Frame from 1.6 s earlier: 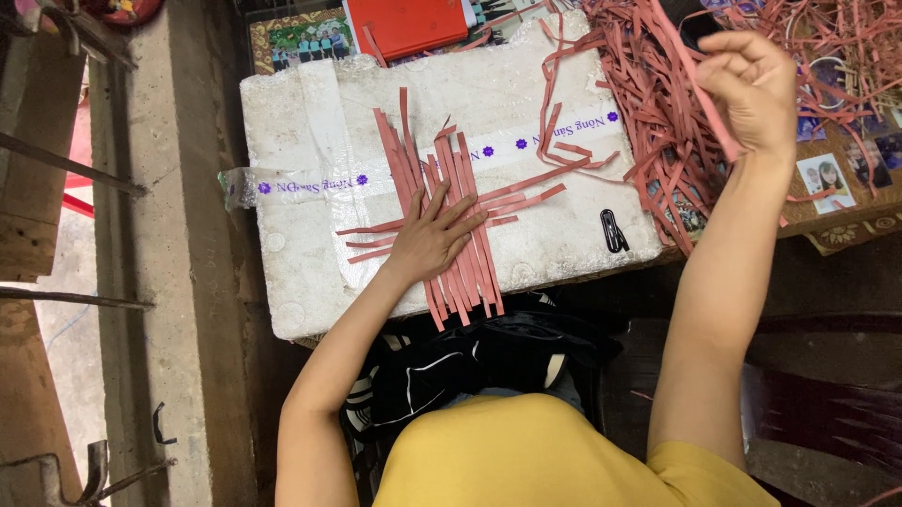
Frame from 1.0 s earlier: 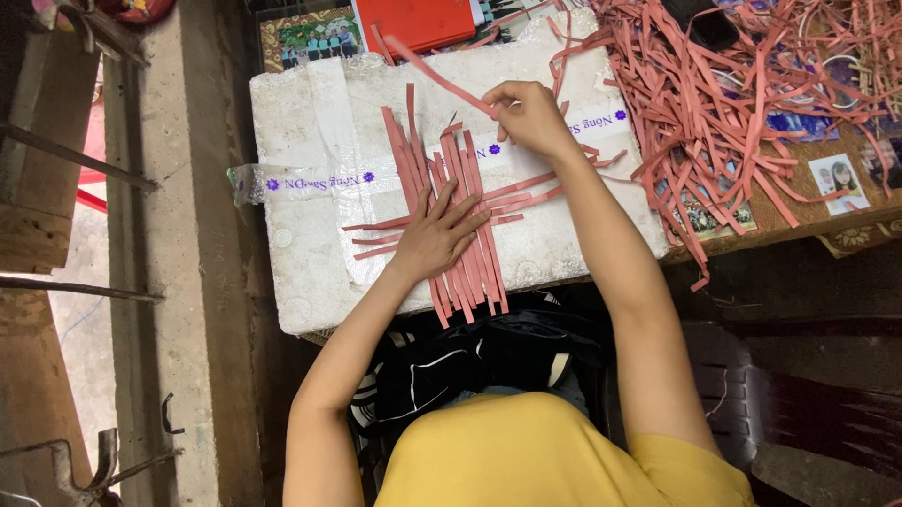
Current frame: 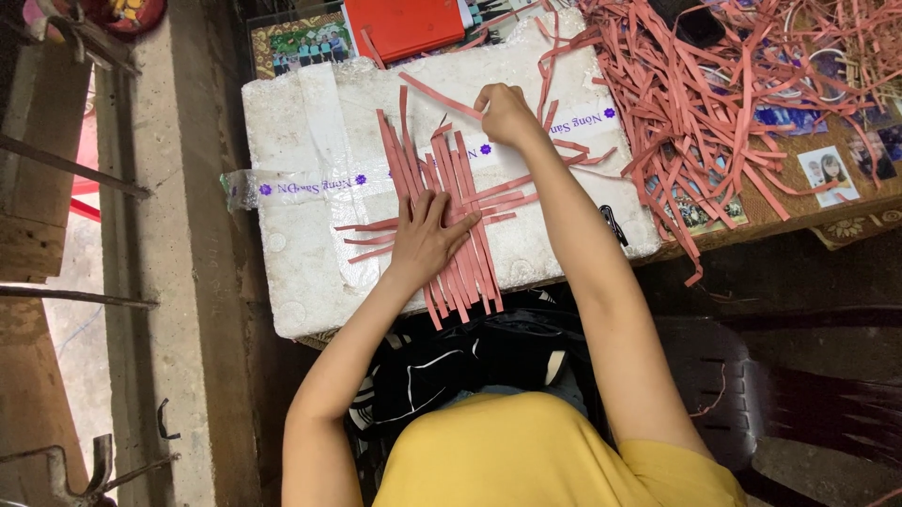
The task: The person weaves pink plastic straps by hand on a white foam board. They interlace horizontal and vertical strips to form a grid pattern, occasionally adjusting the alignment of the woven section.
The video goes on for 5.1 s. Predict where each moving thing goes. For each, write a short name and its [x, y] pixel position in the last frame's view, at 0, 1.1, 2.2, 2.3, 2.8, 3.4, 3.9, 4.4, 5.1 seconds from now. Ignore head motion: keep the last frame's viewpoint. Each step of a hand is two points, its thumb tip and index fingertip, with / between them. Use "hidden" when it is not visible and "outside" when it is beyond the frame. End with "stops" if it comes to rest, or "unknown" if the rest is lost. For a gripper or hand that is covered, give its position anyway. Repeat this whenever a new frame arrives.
single pink plastic strap: [476, 115] [454, 109] [451, 125] [458, 122] [484, 123] [506, 118] [538, 132] [528, 141] [530, 139]
left hand: [469, 234]/[478, 211] [468, 233]/[479, 214] [469, 232]/[454, 191] [469, 231]/[450, 193] [470, 231]/[448, 190] [471, 233]/[464, 190] [472, 234]/[468, 193] stops
right hand: [500, 120]/[476, 111] [477, 117]/[466, 110] [456, 139]/[444, 122] [467, 131]/[454, 118] [489, 117]/[477, 125] [528, 120]/[504, 122] [561, 120]/[535, 129] [536, 146]/[514, 149] [460, 166]/[471, 160]

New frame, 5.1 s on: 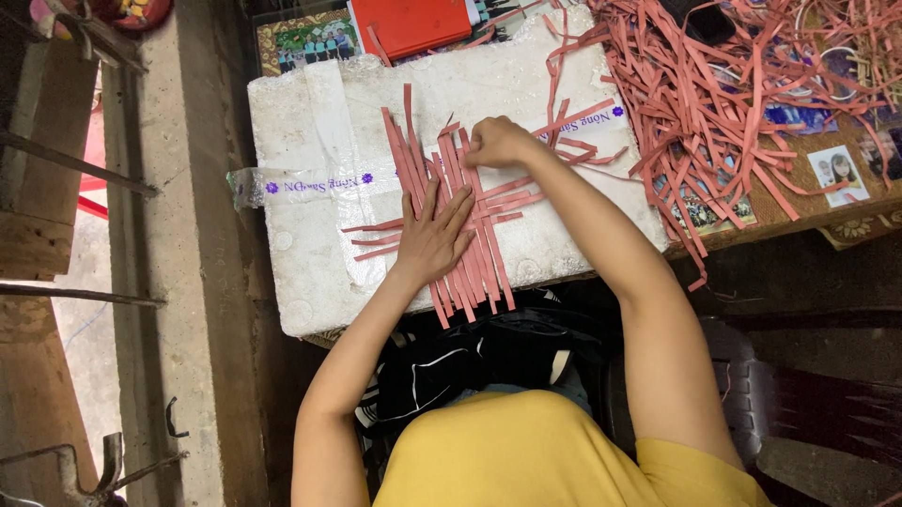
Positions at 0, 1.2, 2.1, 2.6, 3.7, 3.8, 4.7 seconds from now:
single pink plastic strap: [536, 138] [534, 170] [517, 190] [513, 192] [514, 192] [514, 190] [511, 185]
left hand: [472, 232]/[473, 196] [477, 238]/[470, 196] [478, 239]/[464, 201] [481, 245]/[466, 197] stops
right hand: [465, 165]/[476, 159] [466, 175]/[465, 167] [516, 174]/[498, 148] [515, 224]/[500, 190] [498, 246]/[479, 190] [497, 240]/[478, 186] [499, 188]/[497, 181]

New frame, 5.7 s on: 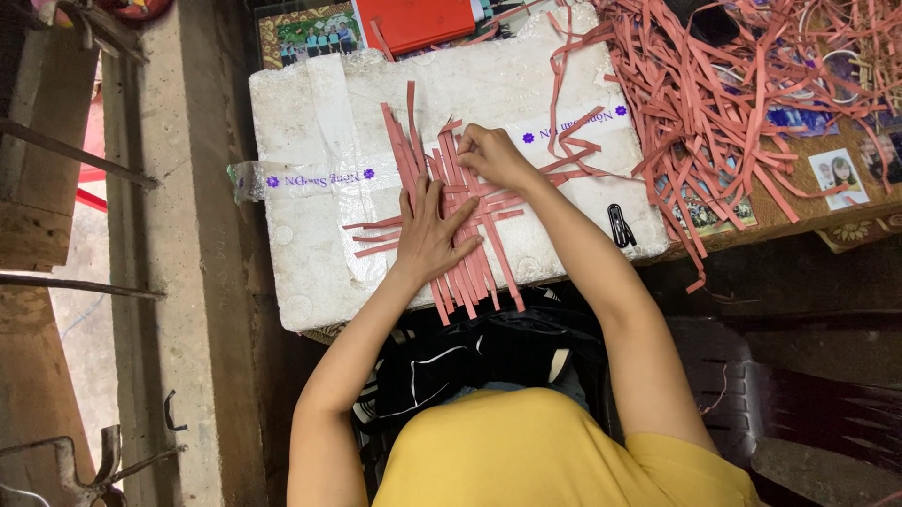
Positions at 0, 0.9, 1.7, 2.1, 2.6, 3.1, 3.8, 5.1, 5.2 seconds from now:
single pink plastic strap: [513, 180] [506, 185] [505, 188] [501, 187] [500, 181] [501, 182] [498, 182] [472, 188] [472, 188]
left hand: [484, 239]/[477, 201] [485, 243]/[475, 203] [484, 244]/[440, 189] [486, 246]/[448, 189] [485, 244]/[437, 181] [484, 246]/[435, 185] [484, 245]/[440, 185] [485, 245]/[448, 188] [485, 246]/[449, 188]
right hand: [458, 162]/[461, 154] [450, 192]/[452, 188] [441, 177]/[447, 172] [442, 177]/[445, 177] [441, 173]/[442, 172] [437, 174]/[441, 172] [433, 179]/[431, 177] [435, 150]/[438, 145] [431, 154]/[434, 149]

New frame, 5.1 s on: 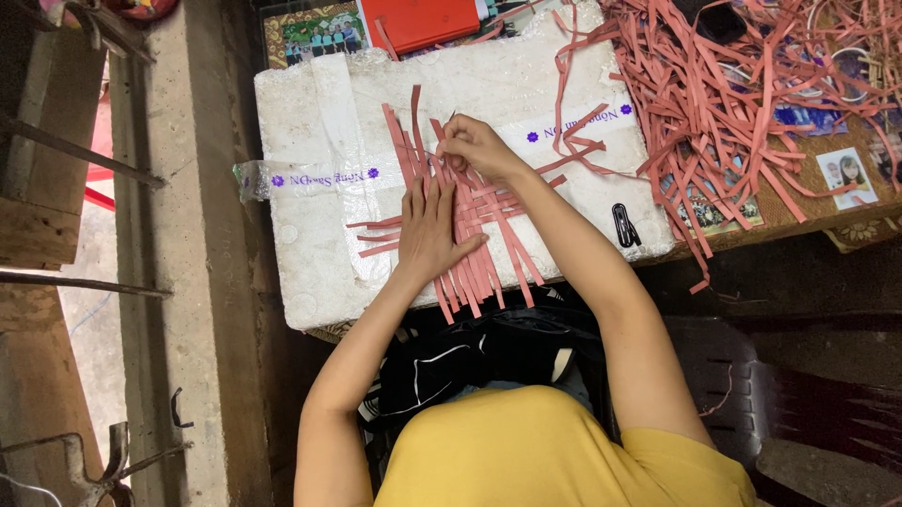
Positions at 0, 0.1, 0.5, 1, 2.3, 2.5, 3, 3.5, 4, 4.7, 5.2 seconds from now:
left hand: [489, 240]/[452, 183] [489, 241]/[454, 183] [488, 239]/[455, 180] [486, 238]/[454, 180] [483, 237]/[431, 180] [482, 236]/[432, 183] [483, 243]/[433, 192] [485, 238]/[427, 188] [401, 206]/[392, 203] [405, 153]/[391, 139] [395, 157]/[384, 158]
right hand: [439, 145]/[442, 140] [435, 149]/[439, 144] [451, 130]/[454, 127] [451, 159]/[436, 152] [448, 167]/[435, 134] [446, 175]/[434, 161] [438, 199]/[435, 192] [432, 201]/[427, 193] [425, 201]/[427, 191] [430, 195]/[429, 186] [430, 190]/[430, 182]

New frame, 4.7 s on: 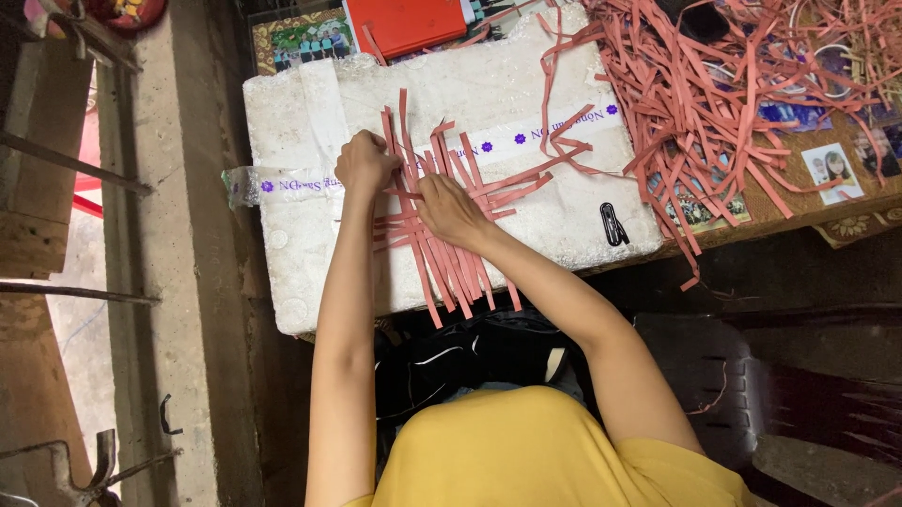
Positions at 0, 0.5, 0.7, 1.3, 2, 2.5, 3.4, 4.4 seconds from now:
single pink plastic strap: [465, 196] [463, 195] [463, 196] [460, 199] [454, 198] [450, 201] stops
left hand: [394, 163]/[380, 149] [384, 168]/[373, 169] [382, 180]/[376, 181] [387, 185]/[380, 160] [414, 241]/[393, 205] [407, 240]/[391, 206] [407, 252]/[396, 207] [405, 245]/[391, 212]
right hand: [420, 204]/[419, 196] [420, 200]/[420, 192] [420, 196]/[417, 190] [417, 201]/[410, 198] [418, 211]/[412, 209] [495, 213]/[481, 194] [481, 235]/[467, 194] [415, 263]/[404, 219]

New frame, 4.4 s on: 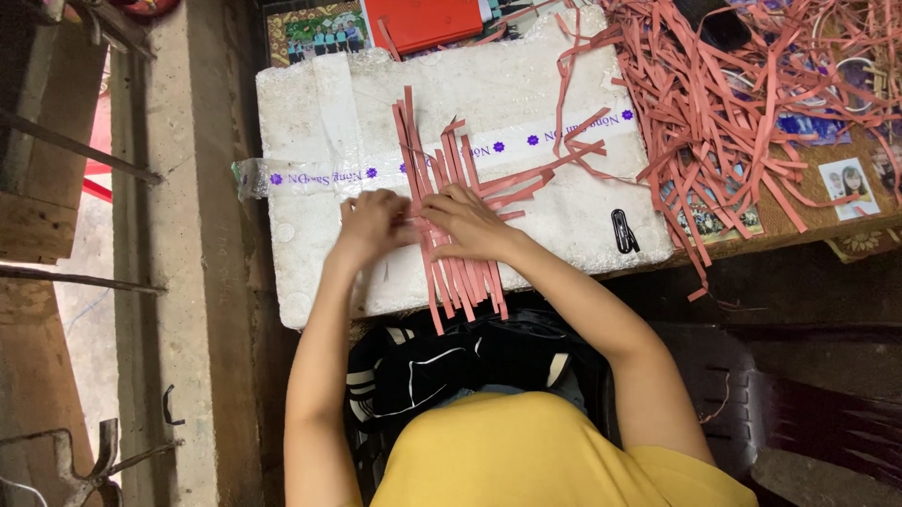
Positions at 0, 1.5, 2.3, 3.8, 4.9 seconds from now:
right hand: [430, 261]/[420, 217] [435, 262]/[421, 217] [447, 249]/[431, 210] [443, 251]/[429, 194] [452, 245]/[438, 197]

